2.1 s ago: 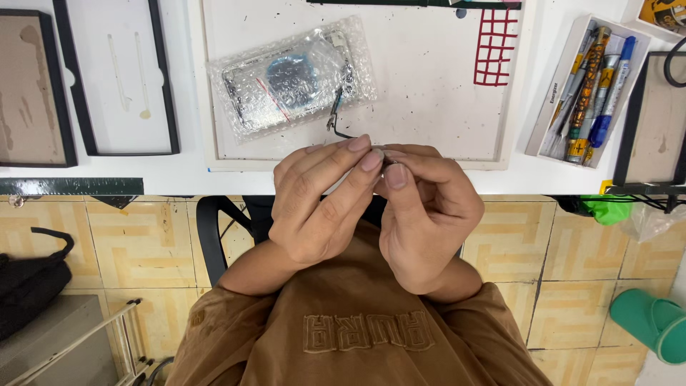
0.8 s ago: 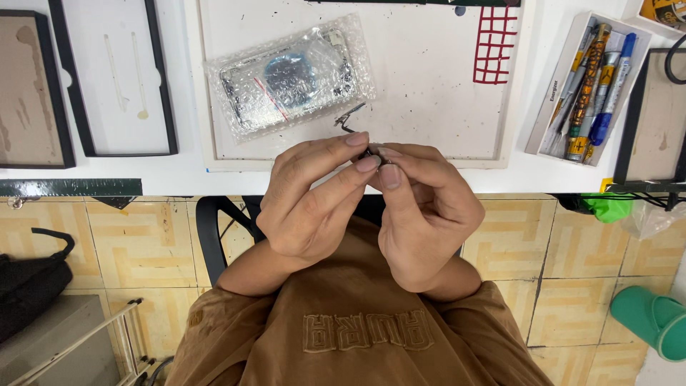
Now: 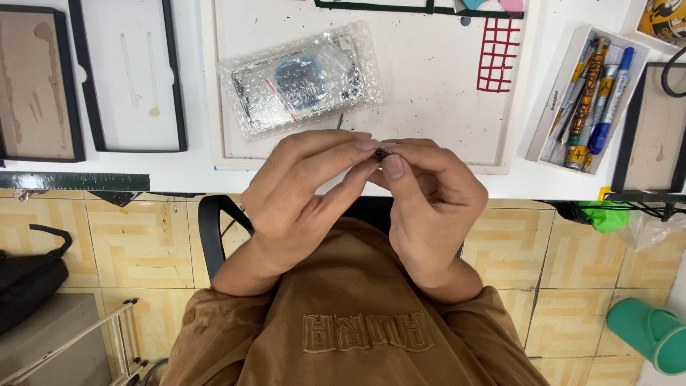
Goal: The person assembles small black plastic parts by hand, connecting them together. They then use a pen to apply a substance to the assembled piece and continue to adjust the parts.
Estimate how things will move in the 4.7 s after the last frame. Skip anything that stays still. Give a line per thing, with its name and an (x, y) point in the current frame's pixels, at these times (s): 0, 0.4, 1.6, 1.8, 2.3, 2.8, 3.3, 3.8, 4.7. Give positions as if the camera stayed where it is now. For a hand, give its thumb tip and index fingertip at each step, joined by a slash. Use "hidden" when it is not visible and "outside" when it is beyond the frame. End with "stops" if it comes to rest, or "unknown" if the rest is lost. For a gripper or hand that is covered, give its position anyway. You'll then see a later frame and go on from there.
small black flex cable part: (377, 151) (377, 145) (357, 143) (359, 145) (360, 146) (360, 145) (361, 146) (356, 141) (377, 69)
left hand: (373, 158)/(362, 145) (366, 160)/(370, 143) (351, 155)/(351, 152) (353, 157)/(351, 150) (355, 155)/(349, 152) (351, 154)/(349, 148) (351, 156)/(348, 152) (77, 211)/(73, 227) outside
right hand: (389, 159)/(391, 152) (397, 154)/(395, 147) (368, 148)/(370, 141) (370, 148)/(369, 145) (371, 150)/(371, 147) (371, 147)/(370, 146) (373, 142)/(371, 141) (378, 131)/(376, 128) (397, 32)/(396, 26)

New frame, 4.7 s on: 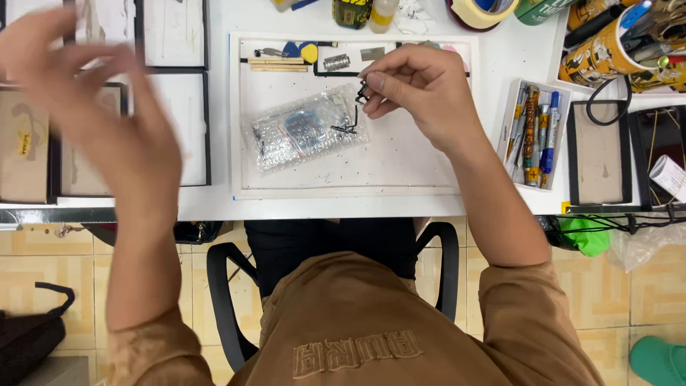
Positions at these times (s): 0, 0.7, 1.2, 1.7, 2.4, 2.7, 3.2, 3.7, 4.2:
small black flex cable part: (358, 105) (371, 101) (365, 100) (355, 90) (356, 99) (359, 96) stops
left hand: (119, 43)/(79, 12) (363, 100)/(367, 78) (362, 103)/(363, 87) (350, 84)/(350, 75) (354, 91)/(356, 78) stops
right hand: (369, 81)/(368, 78) (380, 98)/(383, 88) (370, 98)/(376, 89) (381, 84)/(384, 86) (367, 92)/(364, 99) (366, 95)/(365, 98) (367, 96)/(371, 99) stops

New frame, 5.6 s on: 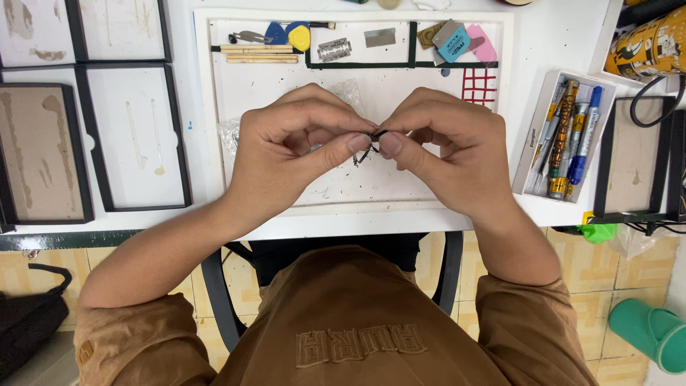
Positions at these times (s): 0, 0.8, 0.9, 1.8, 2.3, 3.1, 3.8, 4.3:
small black flex cable part: (371, 144) (369, 141) (370, 139) (372, 148) (378, 176) (389, 173) (386, 167) (384, 168)
left hand: (365, 143)/(370, 129) (361, 141)/(363, 127) (362, 139)/(363, 124) (358, 144)/(364, 134) (362, 190)/(366, 174) (365, 195)/(362, 165) (362, 184)/(360, 163) (355, 175)/(357, 157)
right hand: (381, 140)/(379, 140) (375, 142)/(379, 139) (377, 139)/(377, 133) (384, 149)/(394, 127) (384, 175)/(390, 165) (407, 164)/(410, 176) (407, 153)/(411, 146) (389, 191)/(397, 147)

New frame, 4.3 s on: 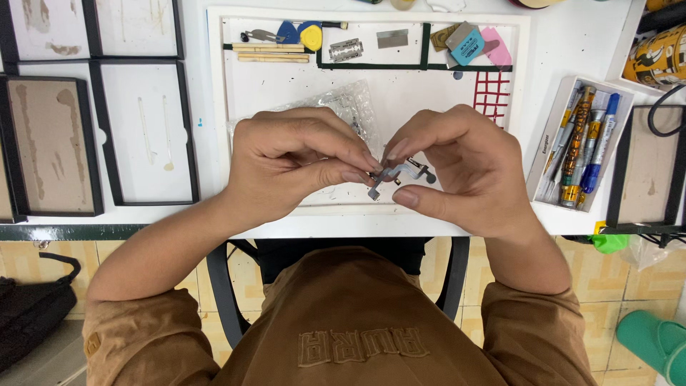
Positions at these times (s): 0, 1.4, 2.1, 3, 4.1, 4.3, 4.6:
left hand: (365, 178)/(367, 160) (382, 187)/(384, 168) (381, 187)/(384, 175) (381, 187)/(384, 175) (382, 178)/(377, 165) (379, 180)/(377, 163) (378, 175)/(375, 161)
right hand: (398, 195)/(408, 151) (398, 176)/(401, 147) (397, 176)/(400, 150) (397, 177)/(399, 152) (398, 171)/(405, 152) stops

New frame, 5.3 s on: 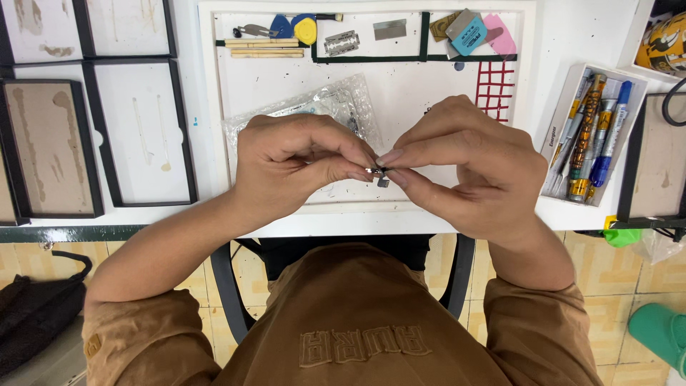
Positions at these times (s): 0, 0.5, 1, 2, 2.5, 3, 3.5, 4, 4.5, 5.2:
small black flex cable part: (383, 170) (382, 171) (381, 169) (395, 158) (404, 150) (407, 138) (417, 131) (416, 127) stops
left hand: (364, 176)/(362, 159) (361, 176)/(361, 158) (361, 172)/(358, 155) (370, 173)/(368, 156) (374, 166)/(373, 152) (378, 159)/(376, 145) (384, 156)/(380, 143) stops
right hand: (384, 166)/(397, 157) (383, 162)/(396, 158) (385, 159)/(395, 158) (385, 163)/(394, 140) (389, 161)/(394, 133) (390, 152)/(399, 128) (396, 145)/(404, 125) (397, 140)/(409, 120) (396, 139)/(405, 119) (394, 138)/(403, 119)

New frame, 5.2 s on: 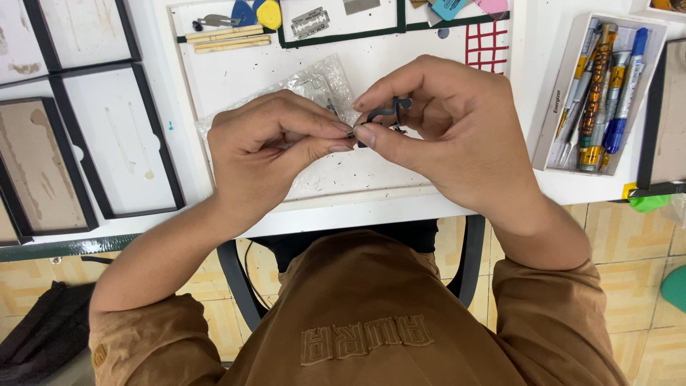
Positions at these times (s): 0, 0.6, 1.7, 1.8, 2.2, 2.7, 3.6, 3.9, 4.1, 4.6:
small black flex cable part: (377, 113) (377, 111) (367, 112) (366, 112) (363, 115) (360, 112) (364, 107) stops
left hand: (349, 144)/(338, 131) (348, 140)/(343, 129) (344, 141)/(337, 142) (342, 138)/(333, 146) (339, 135)/(329, 146) (334, 130)/(332, 140) (336, 132)/(337, 135) (344, 144)/(340, 131) (344, 140)/(340, 127) (344, 133)/(340, 130)
right hand: (358, 128)/(364, 105) (359, 123)/(373, 95) (353, 129)/(366, 104) (353, 128)/(363, 106) (352, 125)/(358, 103) (352, 126)/(357, 97) (353, 119)/(366, 89) (350, 120)/(378, 75) (351, 118)/(380, 76) (351, 118)/(385, 79)

